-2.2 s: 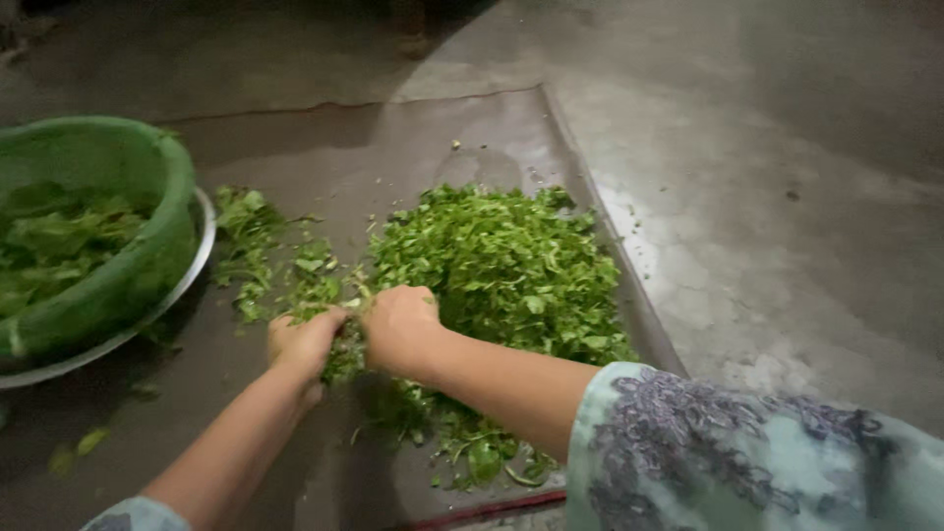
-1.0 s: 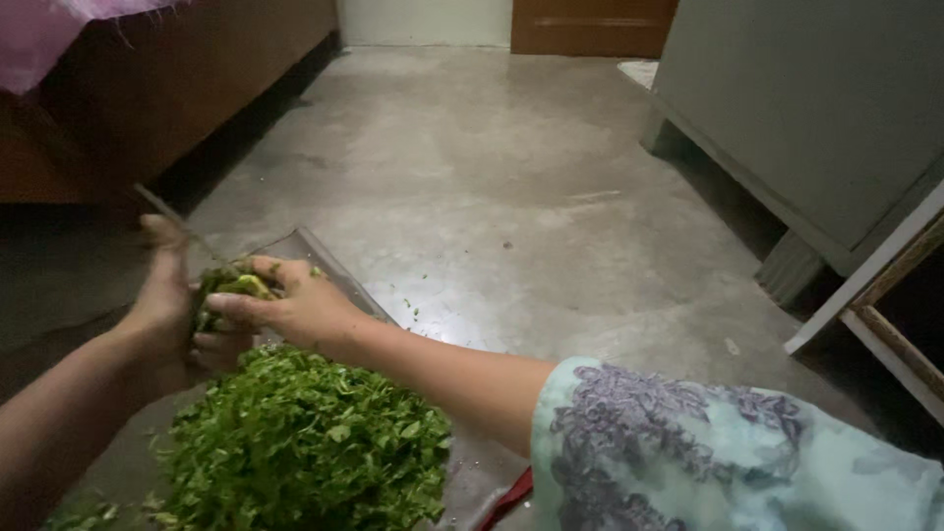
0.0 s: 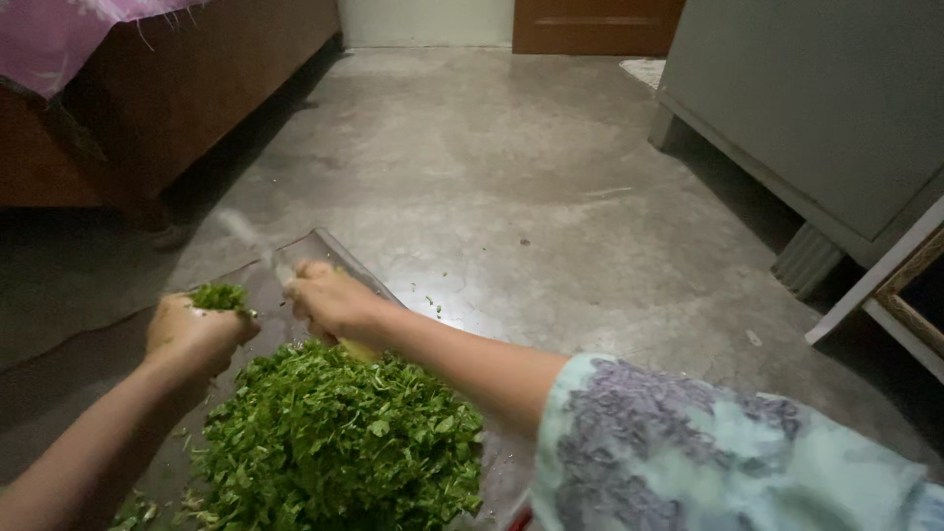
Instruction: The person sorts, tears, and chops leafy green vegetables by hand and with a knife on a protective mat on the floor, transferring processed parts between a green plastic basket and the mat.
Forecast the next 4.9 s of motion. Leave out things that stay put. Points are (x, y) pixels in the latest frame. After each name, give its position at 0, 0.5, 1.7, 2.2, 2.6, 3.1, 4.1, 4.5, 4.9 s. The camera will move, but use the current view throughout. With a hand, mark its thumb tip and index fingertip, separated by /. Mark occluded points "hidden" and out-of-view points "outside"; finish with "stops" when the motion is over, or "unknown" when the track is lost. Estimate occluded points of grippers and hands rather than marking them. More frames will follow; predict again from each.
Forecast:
yellow-handled knife: (289, 280) (265, 296) (263, 306) (269, 321) (301, 356) (247, 323) (287, 345) (284, 326) (307, 333)
handful of leafy green scraps: (217, 304) (245, 314) (269, 315) (248, 332) (267, 323) (240, 335) (268, 346) (261, 325) (254, 344)
left hand: (253, 332)/(238, 336) (273, 326)/(268, 338) (289, 352)/(288, 340) (281, 331)/(274, 339) (241, 330)/(232, 320) (260, 362)/(256, 358) (300, 362)/(283, 381) (277, 320)/(265, 340) (247, 332)/(268, 339)
right hand: (292, 263)/(293, 273) (220, 325)/(293, 310) (250, 325)/(311, 346) (256, 320)/(310, 362) (288, 306)/(305, 352) (239, 338)/(279, 342) (272, 339)/(315, 387) (272, 311)/(318, 371) (265, 319)/(289, 340)

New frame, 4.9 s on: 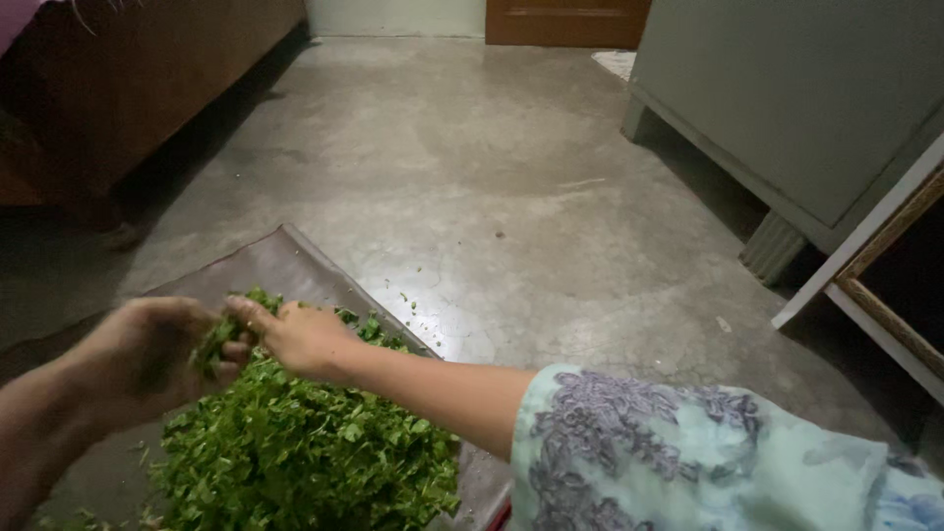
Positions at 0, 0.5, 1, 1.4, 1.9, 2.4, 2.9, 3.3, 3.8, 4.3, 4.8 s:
yellow-handled knife: (280, 324) (290, 320) (279, 301) (294, 318) (269, 300) (262, 322) (257, 304) (251, 319) (280, 354) (266, 338) (245, 324)
handful of leafy green scraps: (224, 336) (242, 330) (231, 312) (218, 324) (238, 316) (223, 323) (242, 313) (231, 315) (232, 334) hidden hidden
left hand: (216, 324)/(239, 331) (239, 308)/(254, 319) (218, 302)/(247, 309) (209, 311)/(221, 333) (225, 314)/(236, 324) (205, 304)/(220, 320) (217, 298)/(237, 305) (217, 297)/(238, 306) (232, 297)/(258, 313) (172, 324)/(188, 369) (229, 363)/(256, 403)
right hand: (236, 310)/(261, 333) (249, 288)/(291, 333) (233, 290)/(277, 323) (240, 279)/(260, 342) (229, 296)/(276, 330) (207, 295)/(255, 354) (227, 337)/(293, 347) (239, 328)/(271, 358) (235, 319)/(263, 352) (274, 354)/(275, 339) (217, 303)/(238, 307)

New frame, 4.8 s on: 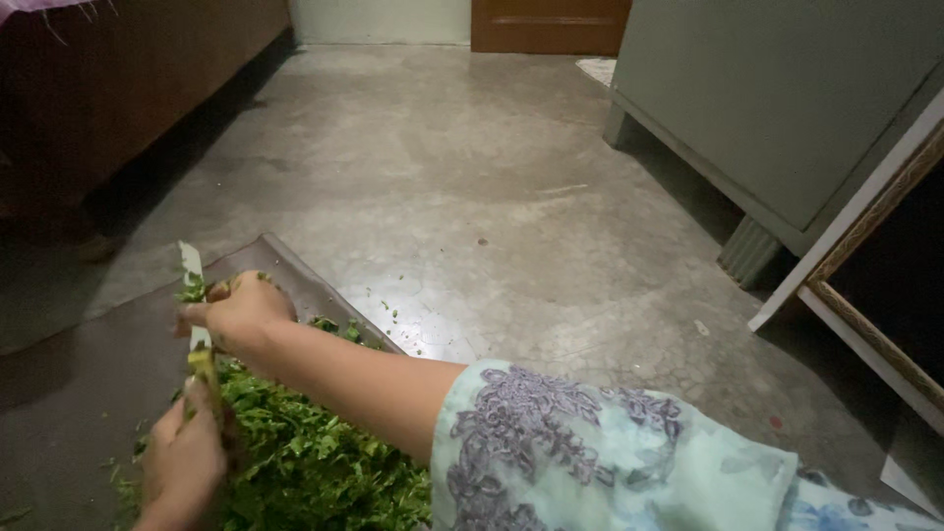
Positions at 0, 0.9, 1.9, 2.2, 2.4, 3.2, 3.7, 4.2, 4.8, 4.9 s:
yellow-handled knife: (201, 342) (208, 429) outside outside outside (179, 427) (143, 326) (173, 384) outside outside
left hand: (195, 379)/(225, 419) (197, 424)/(210, 426) (215, 510)/(215, 501) (286, 488)/(285, 489) (287, 449)/(285, 455) (105, 339)/outside (113, 304)/(173, 331) (154, 367)/(183, 415) outside outside
right hand: (180, 318)/(204, 321) (213, 371)/(197, 369) outside outside outside (133, 351)/(161, 352) (144, 313)/(169, 302) (241, 249)/(256, 243) (66, 464)/(69, 445) outside

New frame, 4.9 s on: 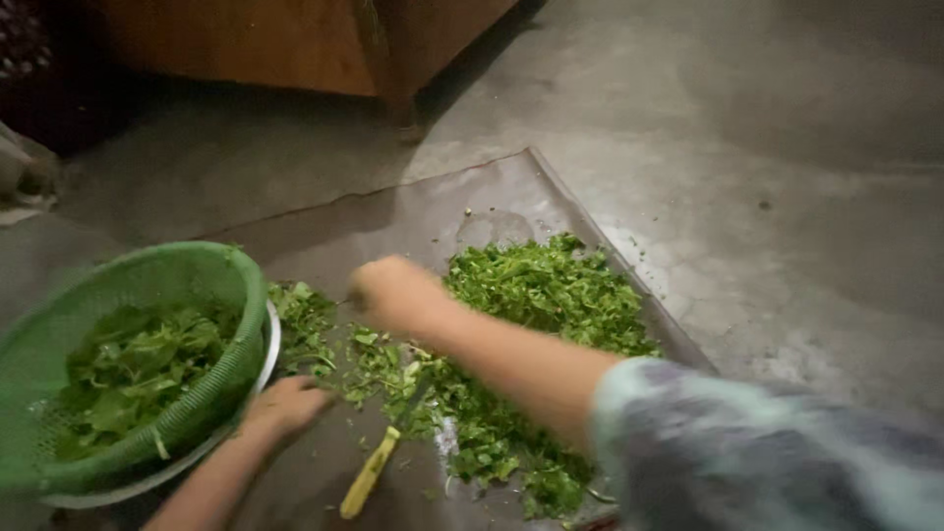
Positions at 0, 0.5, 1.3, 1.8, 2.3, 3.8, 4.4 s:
bunch of whole leafy greens: (145, 369) (145, 369) (208, 369) (187, 370) (148, 357) (182, 369) (203, 384)
left hand: (320, 403)/(305, 398) (174, 269)/(167, 286) (167, 349)/(117, 317) (191, 369)/(138, 369) (54, 341)/(44, 361) (127, 330)/(137, 332) (149, 357)/(128, 373)
right hand: (357, 315)/(349, 297) (196, 335)/(244, 313) (193, 368)/(181, 314) (199, 390)/(204, 346) (176, 333)/(178, 290) (163, 388)/(184, 351) (225, 380)/(226, 325)

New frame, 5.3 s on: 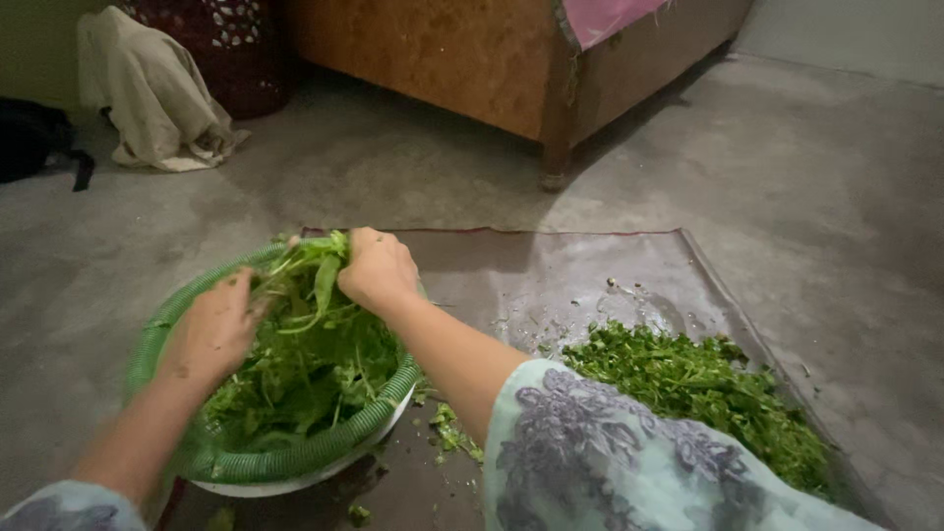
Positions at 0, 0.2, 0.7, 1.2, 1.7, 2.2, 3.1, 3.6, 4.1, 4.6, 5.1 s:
bunch of whole leafy greens: (302, 288) (316, 287) (293, 307) (269, 265) (270, 277) (272, 271) (293, 259) (288, 290) (257, 302) (244, 278) (254, 260)
left hand: (259, 305)/(249, 282) (225, 356)/(196, 347) (309, 340)/(282, 231) (255, 244)/(259, 254) (249, 245)/(252, 255) (287, 238)/(290, 252) (291, 242)/(256, 248) (298, 243)/(322, 274) (302, 312)/(294, 316) (269, 296)/(273, 287) (243, 248)/(269, 245)
right hand: (346, 273)/(355, 251) (355, 269)/(371, 253) (316, 303)/(297, 278) (273, 261)/(279, 259) (244, 294)/(243, 306) (270, 298)/(275, 279) (337, 247)/(324, 267) (304, 254)/(298, 249) (239, 277)/(218, 254) (264, 248)/(265, 240) (245, 248)/(272, 236)

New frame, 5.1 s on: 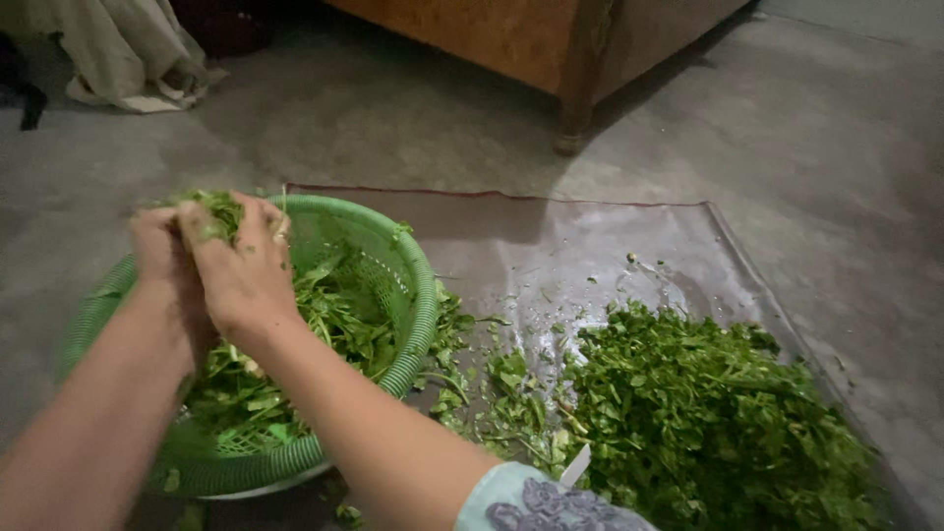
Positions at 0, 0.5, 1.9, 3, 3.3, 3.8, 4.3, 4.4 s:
bunch of whole leafy greens: (211, 229) (222, 241) (241, 273) (214, 273) (208, 262) (231, 240) stops
left hand: (196, 212)/(231, 210) (262, 212)/(275, 230) (277, 276)/(265, 268) (234, 225)/(247, 238) (196, 228)/(194, 233) (219, 229)/(196, 227) (225, 226)/(222, 232) (221, 200)/(212, 217)
right hand: (194, 214)/(235, 198) (221, 263)/(251, 227) (245, 244)/(242, 232) (228, 275)/(209, 250) (217, 288)/(239, 241) (260, 263)/(269, 260) (252, 234)/(282, 211) (255, 224)/(263, 224)

